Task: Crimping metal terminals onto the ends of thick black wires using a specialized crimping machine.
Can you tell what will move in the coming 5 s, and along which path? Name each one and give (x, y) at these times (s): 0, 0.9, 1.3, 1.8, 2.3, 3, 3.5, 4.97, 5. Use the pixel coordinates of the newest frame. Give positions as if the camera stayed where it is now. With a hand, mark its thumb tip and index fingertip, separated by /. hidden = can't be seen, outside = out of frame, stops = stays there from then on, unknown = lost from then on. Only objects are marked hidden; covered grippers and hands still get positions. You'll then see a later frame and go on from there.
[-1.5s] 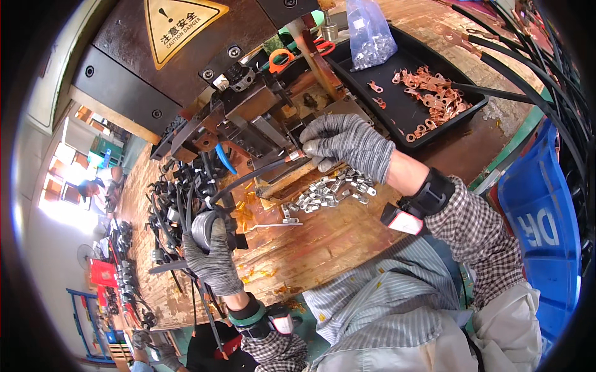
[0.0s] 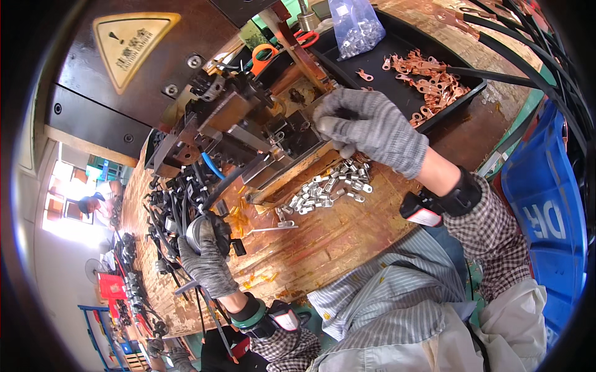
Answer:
thick black cable with round metal component: (210, 200) (193, 312) (276, 285) (264, 257) (255, 261) (253, 255) (250, 259) stops
left hand: (205, 221)/(193, 220) (266, 349)/(262, 332) (266, 335)/(264, 324) (230, 277)/(230, 264) (338, 270)/(329, 255) (333, 243)/(329, 226) (345, 227)/(345, 210) (341, 224)/(337, 209) (343, 224)/(339, 209)
right hand: (320, 124)/(322, 123) (337, 336)/(316, 329) (374, 263)/(371, 246) (343, 265)/(346, 255) (359, 260)/(359, 246) (420, 110)/(411, 105) (398, 95)/(400, 84) (366, 209)/(360, 204) (368, 210)/(360, 205)

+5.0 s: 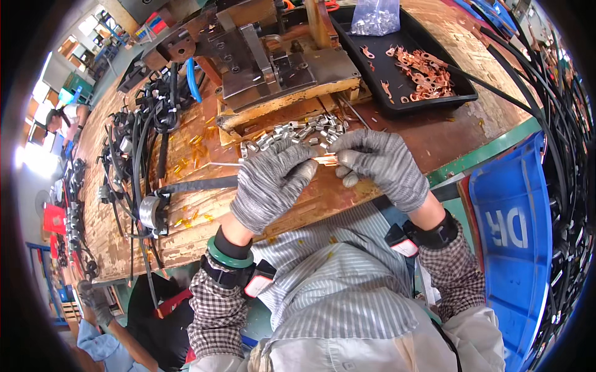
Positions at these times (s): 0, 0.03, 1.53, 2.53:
thick black cable with round metal component: (203, 184) (202, 185) (223, 101) (217, 97)
copper ring terminal: (329, 160) (328, 162) (273, 79) (272, 69)
left hand: (310, 168)/(310, 153) (312, 169)/(312, 153) (212, 107)/(212, 108) (203, 102)/(206, 104)
right hand: (343, 157)/(336, 152) (344, 157)/(336, 153) (293, 67)/(286, 63) (283, 58)/(280, 58)

